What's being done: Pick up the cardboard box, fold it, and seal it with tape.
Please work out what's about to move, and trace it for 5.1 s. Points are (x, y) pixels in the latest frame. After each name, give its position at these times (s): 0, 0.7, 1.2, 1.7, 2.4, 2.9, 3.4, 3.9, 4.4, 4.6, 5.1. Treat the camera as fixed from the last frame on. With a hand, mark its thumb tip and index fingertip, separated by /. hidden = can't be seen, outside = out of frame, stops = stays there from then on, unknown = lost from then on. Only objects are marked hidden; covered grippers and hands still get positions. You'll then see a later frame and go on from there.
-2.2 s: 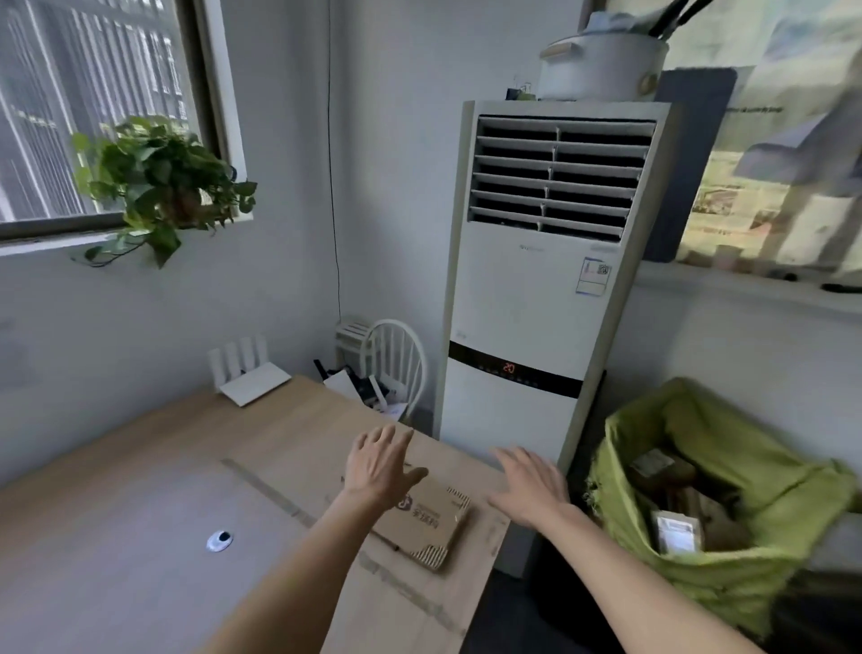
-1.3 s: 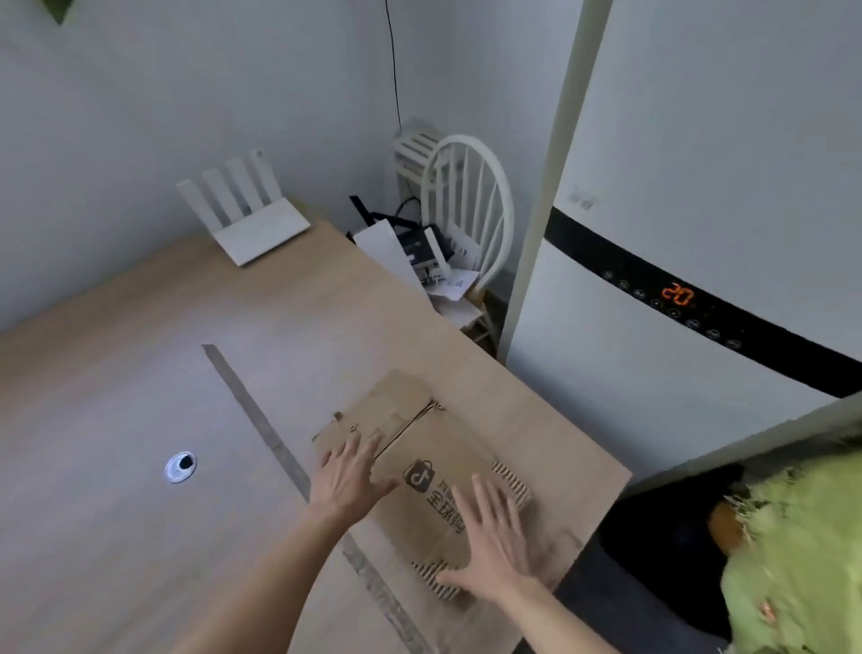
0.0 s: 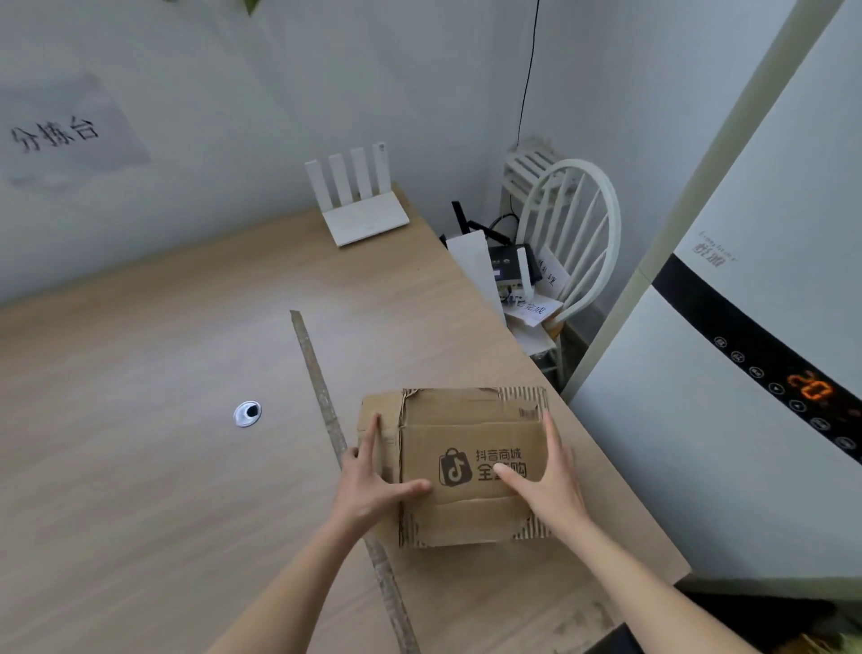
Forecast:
brown cardboard box with printed logo: (469, 465) outside outside outside outside outside outside stops
left hand: (434, 483)/(374, 409) outside outside outside outside outside outside outside outside outside (356, 650)/outside
right hand: (493, 466)/(546, 406) outside outside/(383, 574) outside/(358, 592) outside/(356, 594) outside/(351, 594) (340, 652)/(317, 652) outside outside outside (409, 593)/(411, 582)

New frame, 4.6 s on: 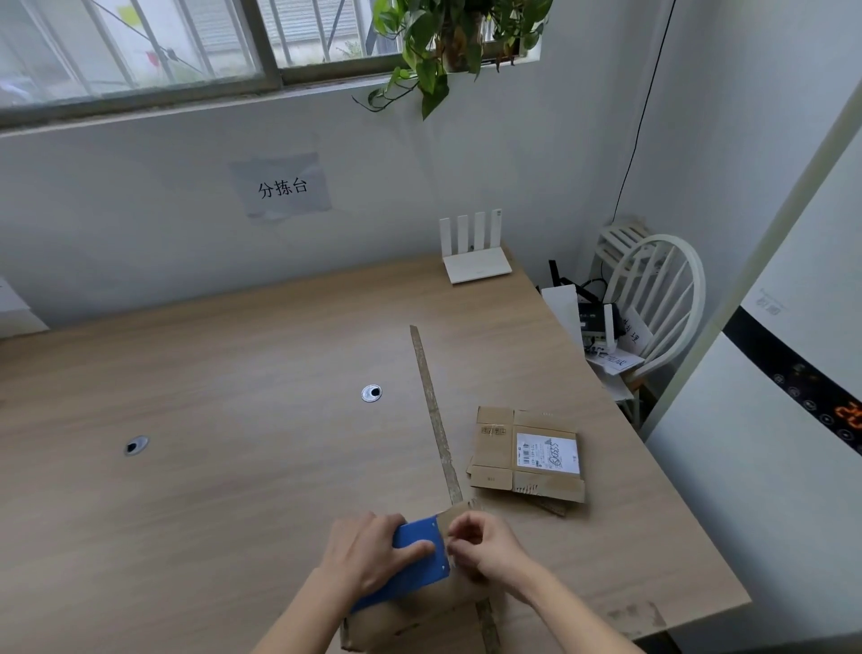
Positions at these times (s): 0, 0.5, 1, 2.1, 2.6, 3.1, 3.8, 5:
brown cardboard box with printed logo: (418, 603) (418, 603) (418, 603) (407, 584) (383, 594) (380, 590) (382, 587) (401, 565)
blue tape dispenser with yellowish roll: (407, 560) (443, 542) (444, 540) (332, 591) (284, 607) (267, 629) (284, 627) (271, 642)
left hand: (435, 540)/(403, 525) (468, 522)/(427, 528) (470, 520)/(431, 523) (356, 567)/(316, 573) (306, 583)/(273, 583) (286, 607)/(271, 596) (301, 604)/(262, 620) (314, 622)/(290, 581)
right hand: (452, 546)/(448, 538) (497, 522)/(499, 513) (486, 520)/(501, 504) (460, 536)/(472, 532) (454, 539)/(459, 509) (392, 644)/(366, 542) (396, 645)/(369, 544) (396, 616)/(390, 536)

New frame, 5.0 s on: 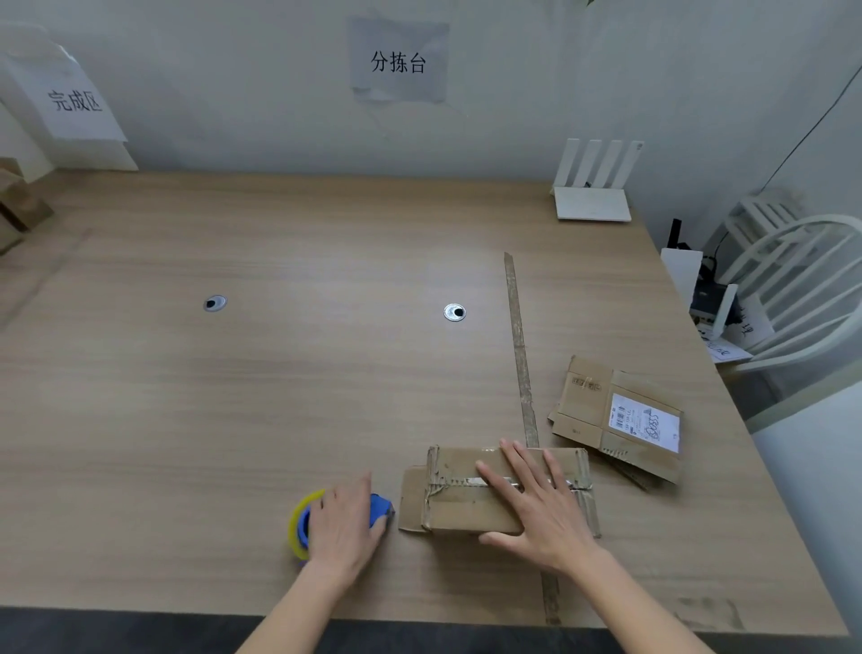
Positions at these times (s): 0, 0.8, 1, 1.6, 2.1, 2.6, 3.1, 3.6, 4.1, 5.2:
brown cardboard box with printed logo: (496, 491) (512, 498) (526, 490) (513, 452) (513, 462) stops
blue tape dispenser with yellowish roll: (337, 521) (336, 530) (336, 530) (336, 530) (336, 530) (358, 516) (389, 473) (416, 456) (442, 427) (476, 425)
left hand: (383, 516)/(363, 471) (479, 485)/(466, 440) (477, 458)/(465, 428) (499, 519)/(493, 463) (432, 501)/(407, 448) (376, 523)/(367, 485) (410, 499)/(408, 449) (439, 499)/(439, 428) (449, 507)/(466, 414) (457, 508)/(498, 432)
right hand: (479, 537)/(480, 458) (571, 498)/(579, 457) (558, 540)/(565, 477) (506, 527)/(521, 467) (509, 531)/(536, 464) (518, 527)/(535, 471) (438, 454)/(412, 457) (470, 447)/(458, 433) (482, 434)/(470, 429) (497, 435)/(506, 435)

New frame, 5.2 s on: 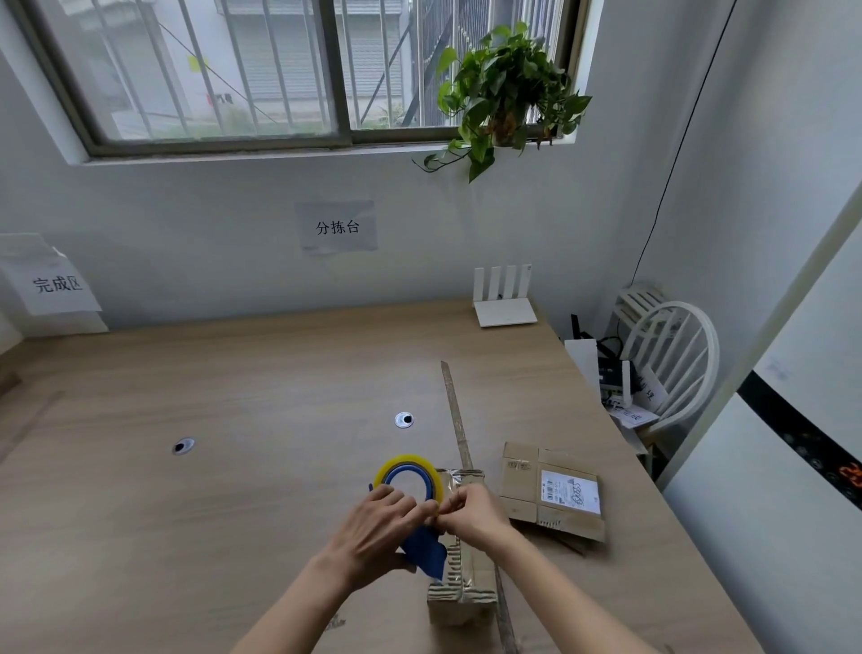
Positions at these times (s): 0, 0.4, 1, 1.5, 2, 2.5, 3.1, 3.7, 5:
brown cardboard box with printed logo: (461, 560) (461, 560) (461, 560) (461, 560) (461, 560) (461, 560) (461, 560) (461, 560) (443, 509)
blue tape dispenser with yellowish roll: (412, 514) (409, 509) (401, 502) (407, 506) (411, 503) (390, 534) (389, 575) (400, 580) (387, 577)
left hand: (404, 588)/(428, 516) (401, 592)/(423, 515) (409, 546)/(415, 484) (423, 551)/(410, 488) (427, 542)/(414, 487) (402, 541)/(379, 525) (411, 578)/(380, 568) (419, 585)/(389, 572) (405, 572)/(373, 573)
right hand: (428, 519)/(436, 518) (432, 503)/(436, 514) (432, 511)/(442, 487) (456, 499)/(454, 498) (464, 502)/(471, 495) (483, 516)/(499, 506) (515, 589)/(528, 571) (524, 591)/(527, 588) (449, 552)/(482, 539)

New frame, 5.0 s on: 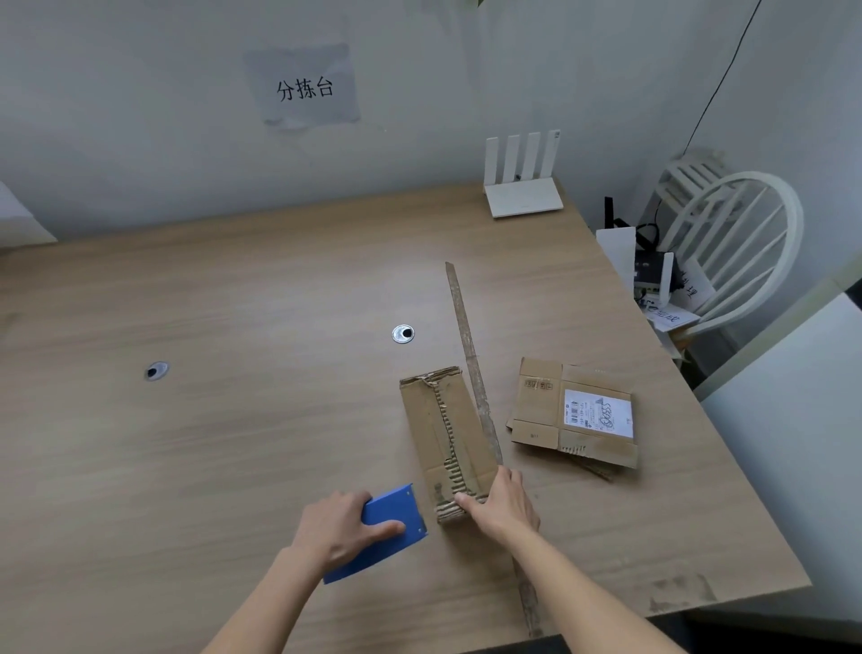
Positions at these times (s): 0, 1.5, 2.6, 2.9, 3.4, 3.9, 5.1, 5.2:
brown cardboard box with printed logo: (448, 442) (444, 442) (407, 454) (398, 446) (392, 437) stops
blue tape dispenser with yellowish roll: (380, 531) (401, 519) (243, 533) (213, 518) (219, 485) (213, 460) (289, 482) (288, 482)
left hand: (402, 524)/(367, 519) (422, 510)/(393, 516) (276, 532)/(256, 525) (267, 520)/(246, 505) (274, 504)/(277, 461) (277, 469)/(282, 424) (327, 480)/(313, 464) (327, 479)/(314, 463)
right hand: (455, 492)/(494, 473) (455, 492)/(492, 456) (369, 478)/(416, 436) (357, 489)/(403, 429) (311, 456)/(302, 451) (329, 441)/(325, 436) (428, 478)/(436, 463) (432, 473)/(465, 437)

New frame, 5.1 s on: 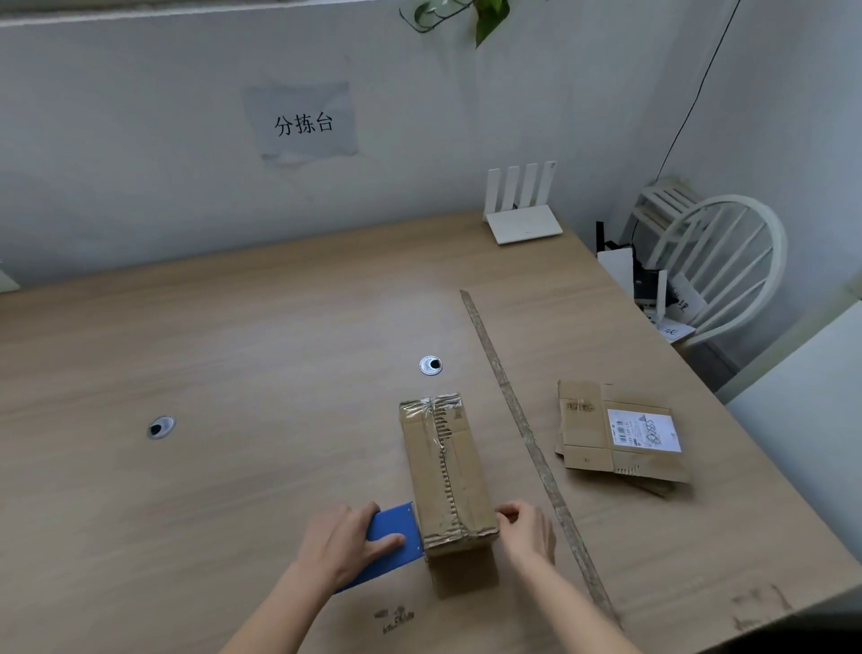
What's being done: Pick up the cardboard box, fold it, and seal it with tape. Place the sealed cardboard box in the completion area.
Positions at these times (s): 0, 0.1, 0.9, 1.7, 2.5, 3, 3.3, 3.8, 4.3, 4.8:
brown cardboard box with printed logo: (447, 475) (447, 475) (443, 463) (442, 474) (447, 468) (457, 389) (473, 323) (455, 308) (170, 392) outside
blue tape dispenser with yellowish roll: (385, 542) (384, 542) (370, 549) (340, 538) (354, 563) (354, 563) (354, 563) (354, 563) hidden hidden
left hand: (404, 534)/(377, 516) (403, 533)/(377, 515) (395, 545)/(365, 537) (357, 592)/(349, 528) (446, 508)/(415, 477) (432, 415)/(428, 412) (448, 356)/(445, 377) (480, 295)/(366, 269) (12, 404)/outside outside
right hand: (499, 517)/(502, 499) (503, 511)/(530, 469) (425, 528)/(489, 462) (457, 512)/(475, 463) (465, 516)/(475, 470) (497, 354)/(484, 384) (568, 291)/(523, 324) (595, 310)/(550, 230) (220, 462)/(229, 220) unknown

